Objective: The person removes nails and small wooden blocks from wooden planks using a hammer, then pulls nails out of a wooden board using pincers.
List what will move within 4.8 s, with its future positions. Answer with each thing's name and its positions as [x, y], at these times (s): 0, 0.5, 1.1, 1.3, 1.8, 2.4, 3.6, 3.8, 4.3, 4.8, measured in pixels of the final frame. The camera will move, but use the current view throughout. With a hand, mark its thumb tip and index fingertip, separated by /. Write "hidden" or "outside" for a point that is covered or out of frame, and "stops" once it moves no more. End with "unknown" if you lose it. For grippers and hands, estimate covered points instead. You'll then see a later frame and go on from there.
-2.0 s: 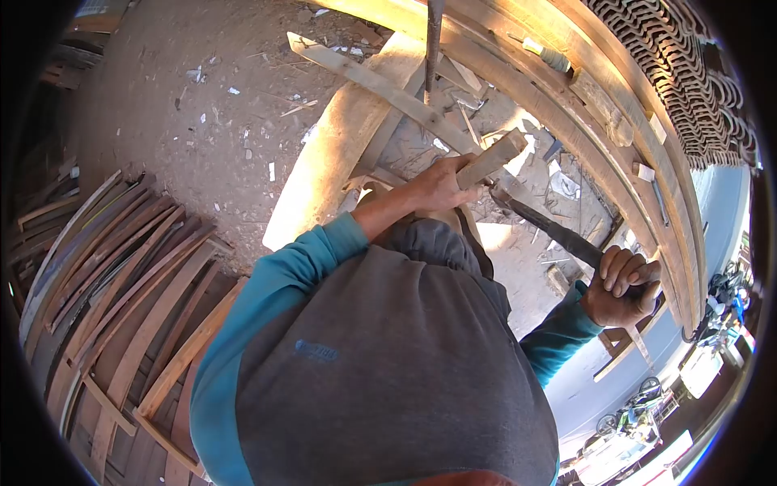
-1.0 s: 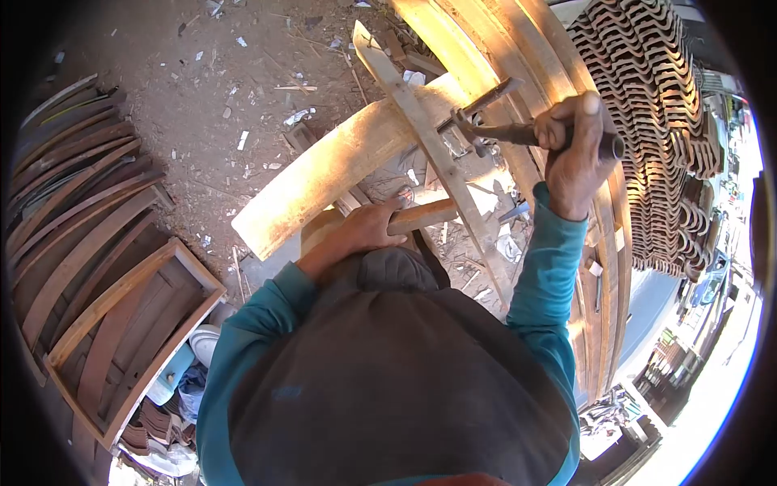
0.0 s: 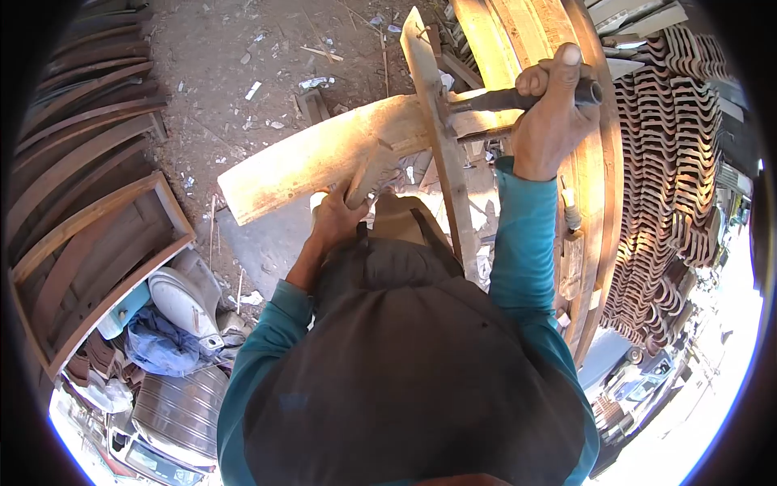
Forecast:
claw hammer with pipe handle: [500, 100] [494, 99] [490, 85] [494, 88] [495, 59] [519, 143] [474, 95] [484, 115] [524, 226] [526, 223]
short wooden block: [363, 180] [380, 7] [390, 11] [389, 8] [390, 14] [388, 21] [393, 21] [400, 26] [389, 31] [378, 37]
left hand: [369, 205]/[357, 184] [410, 29]/[391, 35] [424, 27]/[398, 23] [423, 29]/[399, 18] [417, 31]/[402, 20] [411, 29]/[403, 25] [423, 30]/[411, 25] [423, 32]/[416, 30] [433, 57]/[423, 55] [406, 64]/[385, 56]
right hand: [571, 41]/[543, 63] [568, 49]/[557, 89] [563, 54]/[550, 87] [573, 69]/[556, 94] [553, 13]/[549, 50] [596, 144]/[581, 167] [534, 64]/[538, 83] [556, 101]/[553, 118] [621, 277]/[595, 289] [599, 251]/[572, 251]

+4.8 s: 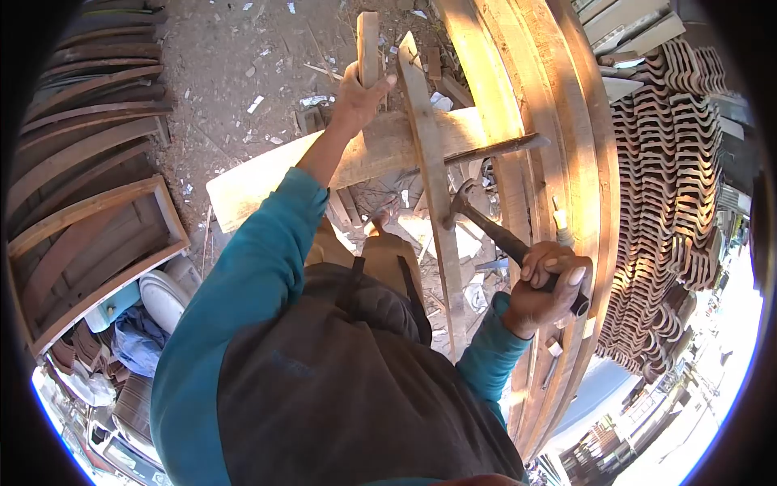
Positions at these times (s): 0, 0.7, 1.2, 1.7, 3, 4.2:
claw hammer with pipe handle: [503, 238] [465, 33] outside [447, 22] [442, 71] [460, 55]
short wooden block: [368, 53] [407, 83] [400, 85] [405, 89] [401, 91] [398, 100]
left hand: [393, 80]/[375, 73] [390, 106]/[390, 82] [391, 107]/[387, 83] [394, 109]/[387, 85] [385, 109]/[378, 89] [395, 114]/[388, 122]
right hand: [586, 268]/[555, 269] outside outside outside [527, 75]/[518, 127] outside/[530, 27]

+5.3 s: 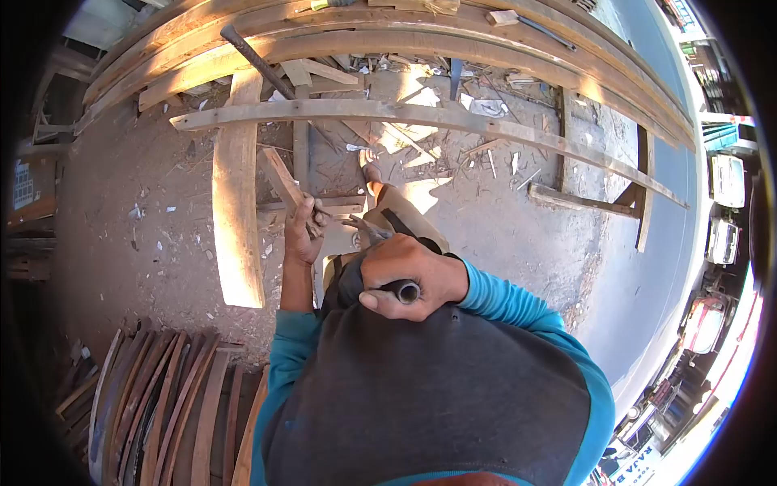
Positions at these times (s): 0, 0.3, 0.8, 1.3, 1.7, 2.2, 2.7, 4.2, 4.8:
claw hammer with pipe handle: [386, 249] [440, 303] [595, 239] [645, 193] [542, 63] [426, 53] [473, 62] [367, 88] [342, 85]
short wooden block: [287, 188] [372, 176] [377, 214] [383, 255] [381, 214] [377, 189] [427, 161] [392, 134] [390, 133]
long narrow wooden plank: [431, 117] [431, 117] [431, 117] [431, 117] [431, 117] [431, 117] [431, 117] [457, 110] [466, 113]
left hand: [311, 199]/[312, 195] [389, 207]/[378, 194] [401, 223]/[393, 224] [394, 253]/[398, 259] [391, 220]/[393, 225] [396, 189]/[399, 195] [442, 157]/[414, 168] [433, 105]/[396, 133] [427, 106]/[392, 131]
right hand: [370, 302]/[388, 295] [421, 324]/[429, 319] [578, 252]/[584, 231] [642, 200]/[642, 192] [573, 13]/[561, 38] [487, 33]/[481, 47] [480, 20]/[482, 42] [325, 14]/[355, 37] [278, 17]/[303, 35]

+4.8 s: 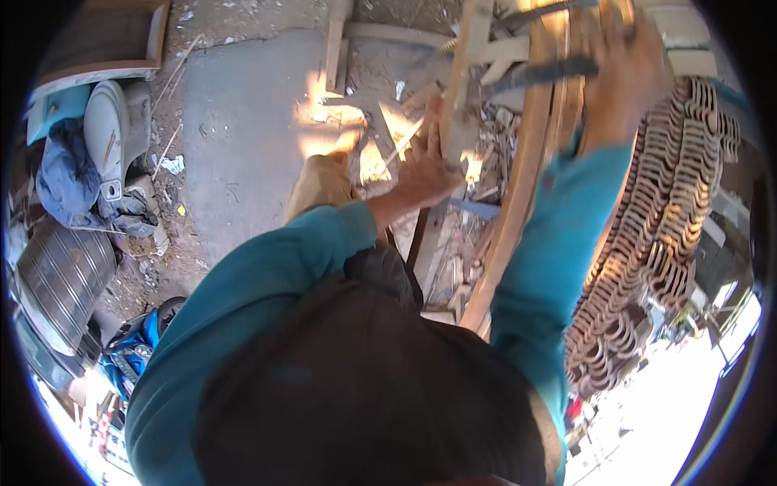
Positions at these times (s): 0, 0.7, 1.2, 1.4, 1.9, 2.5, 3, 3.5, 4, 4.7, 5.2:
claw hammer with pipe handle: [543, 73] [595, 224] [501, 391] [479, 411] [431, 444] [414, 400] [405, 402] [441, 378] [460, 370] [445, 339] [429, 333]
short wooden block: [431, 124] [386, 124] [464, 273] [459, 303] [477, 253] [445, 254] [443, 252] [439, 259] stops
long narrow wooden plank: [432, 213] [387, 247] [387, 247] [387, 247] [387, 247] [387, 247] [387, 247] [387, 247] [371, 239] stops
left hand: [460, 171]/[432, 127] [409, 164]/[388, 131] [447, 305]/[461, 289] [436, 325]/[444, 317] [447, 264]/[460, 249] [418, 244]/[448, 236] [416, 239]/[449, 224] [424, 244]/[444, 231] stops
right hand: [651, 47]/[622, 57] [693, 287]/[674, 291] [535, 451]/[521, 442] [505, 462]/[492, 452] [458, 438]/[438, 433] [406, 388]/[407, 393] [404, 393]/[397, 396] [443, 374]/[431, 371] [454, 381]/[437, 371] [428, 310]/[431, 320] [400, 301]/[409, 315]

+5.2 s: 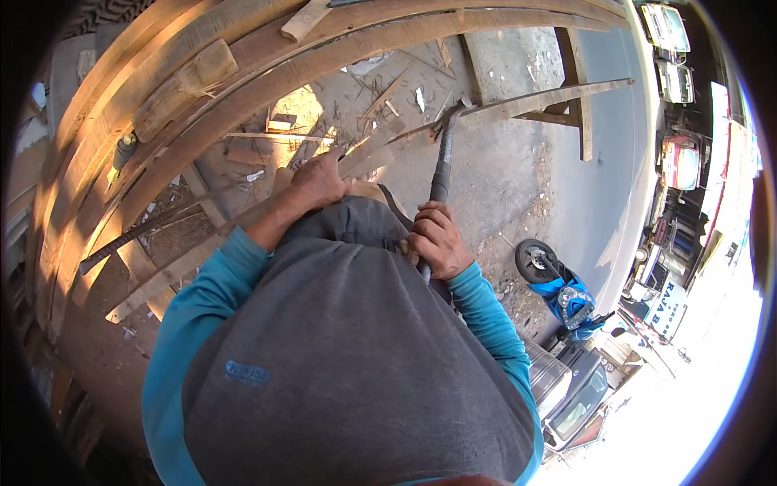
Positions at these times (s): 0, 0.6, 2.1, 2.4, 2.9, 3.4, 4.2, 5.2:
claw hammer with pipe handle: [441, 180] [459, 166] [441, 178] [431, 196] [420, 193] [419, 180] [372, 44] [454, 118]
long narrow wooden plank: [391, 151] [393, 155] [377, 159] [378, 159] [384, 156] [375, 154] stops
right hand: [409, 240]/[417, 238] [444, 230]/[450, 229] [404, 217]/[422, 218] [381, 252]/[400, 247] [380, 247]/[393, 239] [388, 184]/[405, 175] [354, 49]/[374, 46] [426, 46]/[446, 62]

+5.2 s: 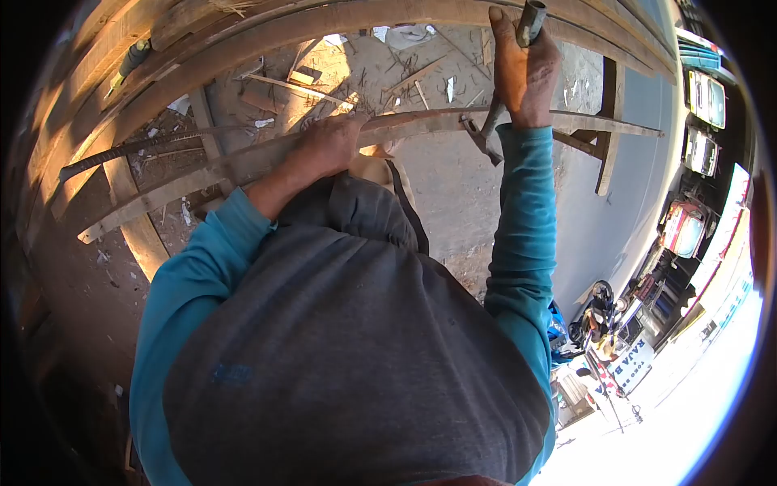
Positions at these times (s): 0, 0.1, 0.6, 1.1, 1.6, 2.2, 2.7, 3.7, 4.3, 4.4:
claw hammer with pipe handle: [500, 97] [493, 87] [513, 109] [501, 95] [508, 159] [503, 158] [464, 170] [538, 138] [550, 129] [564, 133]
right hand: [492, 14]/[506, 39] outside/[495, 21] [547, 29]/[543, 52] [487, 18]/[499, 27] [481, 159]/[493, 150] [464, 185]/[481, 182] [432, 144]/[448, 160] [589, 133]/[571, 151] [595, 103]/[575, 122] [624, 122]/[604, 134]

